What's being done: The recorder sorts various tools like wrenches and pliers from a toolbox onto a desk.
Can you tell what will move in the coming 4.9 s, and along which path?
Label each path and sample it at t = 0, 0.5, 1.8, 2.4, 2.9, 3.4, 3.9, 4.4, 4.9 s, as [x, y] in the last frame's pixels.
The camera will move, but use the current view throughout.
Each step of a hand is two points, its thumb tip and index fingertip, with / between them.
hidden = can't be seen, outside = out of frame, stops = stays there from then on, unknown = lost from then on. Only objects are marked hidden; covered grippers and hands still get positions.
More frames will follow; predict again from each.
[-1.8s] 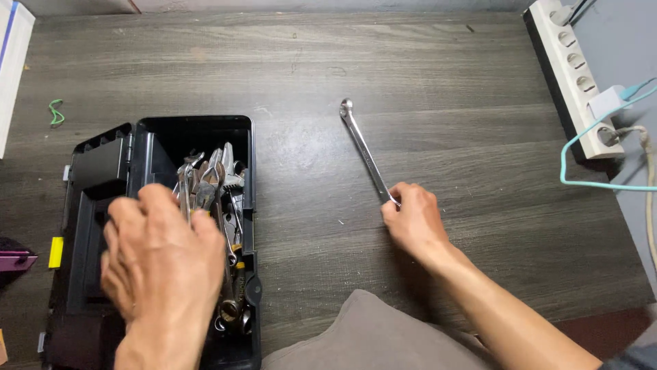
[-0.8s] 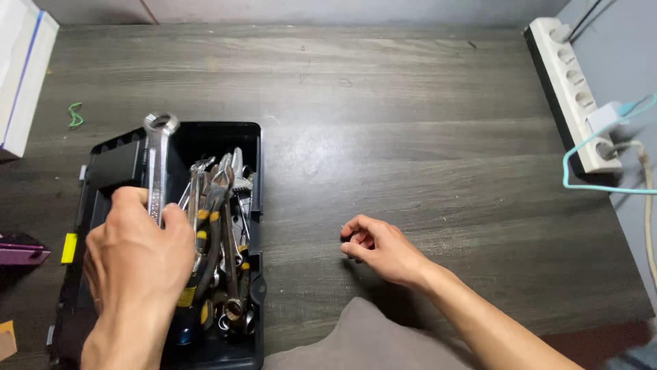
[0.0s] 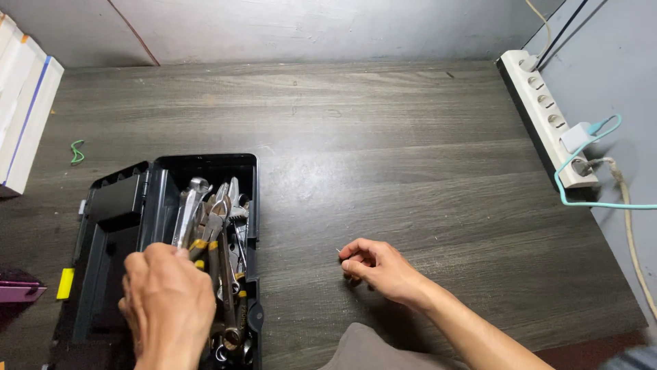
large chrome combination wrench: [181, 236] [174, 261] [185, 248] [150, 213] [362, 210] [407, 206] [402, 197] [392, 176] [382, 174]
slim chrome combination wrench: [295, 233] [326, 230] [364, 174] stops
left hand: [182, 254]/[174, 266] [319, 243]/[328, 246] [190, 262]/[172, 267] [166, 252]/[149, 247] [372, 265]/[348, 219] [293, 230]/[271, 201] [241, 239]/[217, 223] [252, 243]/[235, 250] [263, 253]/[241, 256]
right hand: [345, 266]/[342, 259] [339, 233]/[321, 259] [383, 209]/[378, 199] [338, 235]/[326, 230] [361, 222]/[350, 222] [410, 216]/[407, 211] [397, 257]/[417, 219] [406, 225]/[405, 200] [401, 225]/[396, 198]

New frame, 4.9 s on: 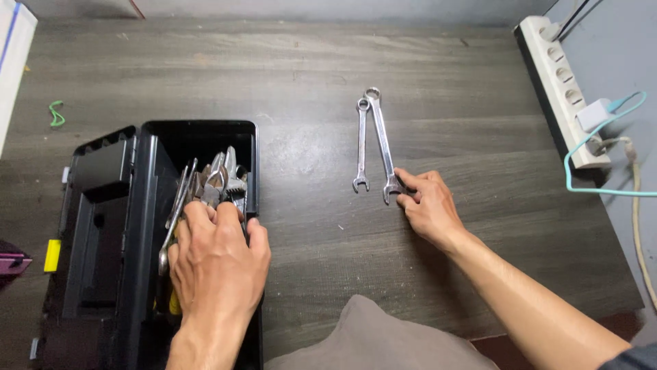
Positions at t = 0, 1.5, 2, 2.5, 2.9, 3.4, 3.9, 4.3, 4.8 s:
gray-handled diagonal cutters: [212, 191] [212, 171] [323, 202] [430, 169] [428, 160] [427, 157] [423, 148] [417, 137] [417, 137]
yellow and black combination pliers: [174, 298] [174, 298] [174, 298] [174, 298] [174, 298] [193, 214] [190, 186] [293, 166] [398, 214]
left hand: [255, 224]/[232, 227] [221, 191]/[198, 197] [317, 173]/[318, 186] [277, 178]/[265, 173] [221, 229]/[183, 220] [200, 229]/[183, 221] [197, 197]/[182, 173] [288, 173]/[285, 153] [352, 209]/[340, 193]
right hand: [400, 198]/[395, 170] [397, 195]/[403, 172] [344, 239]/[320, 205] [412, 190]/[419, 183] [416, 185]/[442, 167] [421, 198]/[454, 171] [427, 187]/[455, 162] [387, 186]/[397, 153] [396, 245]/[396, 207]

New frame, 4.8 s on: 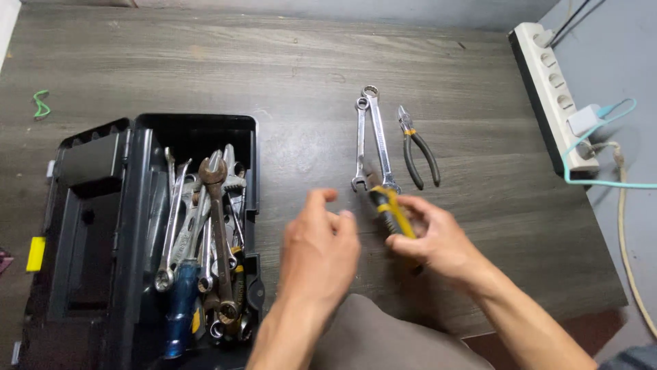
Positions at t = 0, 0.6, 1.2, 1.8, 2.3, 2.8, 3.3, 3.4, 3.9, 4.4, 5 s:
yellow and black combination pliers: [390, 214] [442, 153] [441, 135] [449, 136] stops
long rusty combination wrench: [220, 236] [220, 236] [186, 221] [219, 176] [341, 185] [495, 176] [487, 146] [485, 139] [470, 125] stops
blue-handled screwdriver: [187, 272] hidden hidden hidden hidden hidden hidden hidden hidden [185, 233] [271, 217]
left hand: [344, 212]/[330, 195] [217, 224]/[199, 214] [218, 250]/[179, 249] [228, 179]/[226, 190] [307, 188]/[300, 195] [268, 210]/[269, 207] [217, 223]/[212, 223] [218, 226]/[211, 232] [216, 261]/[194, 272] [191, 251]/[186, 277] [240, 132]/[261, 169]
right hand: [389, 245]/[387, 206] [432, 181]/[462, 149] [440, 181]/[475, 171] [367, 185]/[361, 172] [360, 245]/[346, 241] [497, 201]/[484, 197] [498, 184]/[499, 175] [495, 178]/[496, 168] [478, 171]/[487, 159] [460, 208]/[475, 203] [356, 228]/[340, 214]

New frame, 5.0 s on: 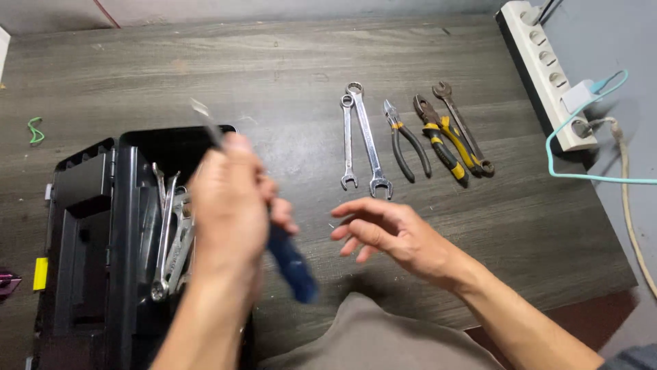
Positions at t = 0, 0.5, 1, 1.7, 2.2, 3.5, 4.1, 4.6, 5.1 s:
blue-handled screwdriver: [265, 218] [356, 208] [303, 179] [300, 164] [300, 159] stops
silver adjustable wrench: [182, 228] [182, 228] [182, 228] [182, 228] [199, 197] [175, 158] [283, 160] [306, 177] [306, 183]
tiny chrome wrench: hidden hidden hidden hidden hidden hidden [358, 189] [517, 187] [512, 174]
left hand: [235, 139]/[256, 172] [294, 204]/[287, 195] [250, 207]/[247, 213] [221, 246]/[185, 251] [208, 226]/[172, 227] [180, 187]/[160, 193] [285, 182]/[274, 190] [305, 204]/[289, 206] [306, 211]/[292, 213]
right hand: [351, 227]/[337, 214] [366, 235]/[359, 235] [317, 220]/[314, 201] [314, 213]/[309, 204] [350, 226]/[344, 221] [358, 219]/[349, 214] [372, 210]/[362, 227] [524, 200]/[520, 194] [518, 213]/[540, 203]

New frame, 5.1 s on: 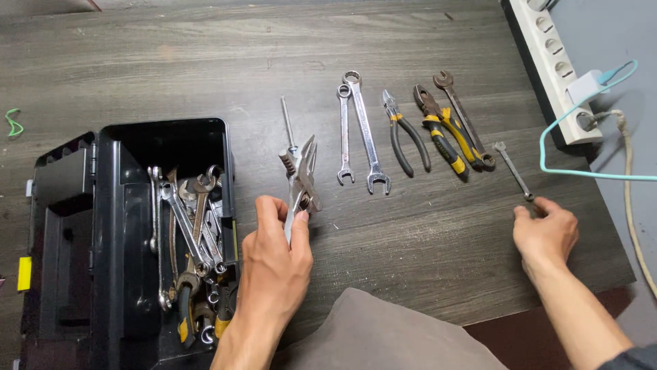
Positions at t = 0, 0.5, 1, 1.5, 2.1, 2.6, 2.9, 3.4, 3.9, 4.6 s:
silver adjustable wrench: [300, 187] [309, 196] [403, 216] [527, 199] [517, 212] stops
tiny chrome wrench: [513, 171] [495, 138] stops
medium chrome combination wrench: [185, 228] [185, 228] [185, 228] [185, 228] [185, 228] [169, 224] [147, 206] [388, 220] [482, 225] [474, 218]
left hand: [301, 212]/[286, 214] [307, 221]/[295, 226] [387, 248]/[377, 225] [310, 208]/[303, 198] [187, 224]/[167, 218] [191, 246]/[182, 263] [158, 227]/[166, 246] [390, 243]/[394, 255] [233, 195]/[236, 203] [215, 245]/[185, 258]
right hand: [519, 210]/[541, 199] [504, 183]/[518, 166] [396, 220]/[373, 217] [517, 221]/[539, 200] [482, 223]/[497, 207] [422, 234]/[428, 223] [419, 235]/[427, 224] [394, 208]/[376, 208] [481, 217]/[483, 214] [471, 227]/[481, 215]

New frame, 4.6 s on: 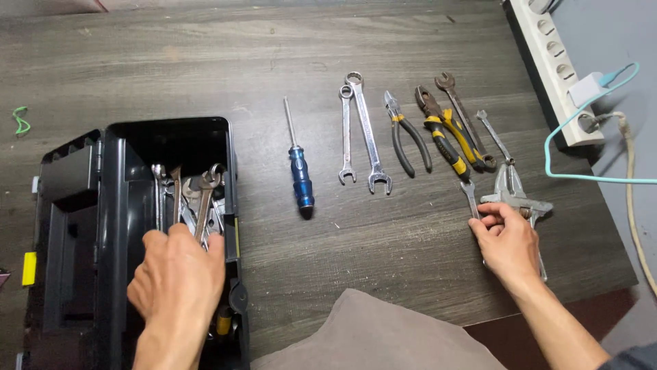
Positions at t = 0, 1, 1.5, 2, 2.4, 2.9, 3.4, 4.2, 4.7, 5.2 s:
medium chrome combination wrench: [475, 214] [469, 189] stops
rusty double open-end wrench: [202, 214] [400, 229] [442, 233] [446, 228] [437, 199] stops
small chrome combination wrench: hidden hidden hidden hidden hidden [199, 151] [414, 226] [427, 233] [421, 233] [428, 230]
shiny chrome open-end wrench: hidden hidden hidden hidden hidden hidden [184, 236] [184, 236] [164, 210] [260, 183]
left hand: [217, 237]/[187, 250] [395, 249]/[392, 252] [235, 195]/[238, 198] [214, 241]/[187, 255] [212, 233]/[175, 240] [184, 181]/[202, 198] [347, 224]/[345, 226] [215, 234]/[182, 240] [161, 222]/[188, 249] [284, 206]/[290, 213]
right hand: [472, 222]/[482, 211] [402, 210]/[392, 206] [441, 217]/[444, 204] [443, 223]/[449, 201] [436, 225]/[444, 204] [392, 233]/[384, 222] [407, 215]/[405, 214] [425, 231]/[434, 227] [417, 231]/[424, 227] [424, 229]/[437, 220]

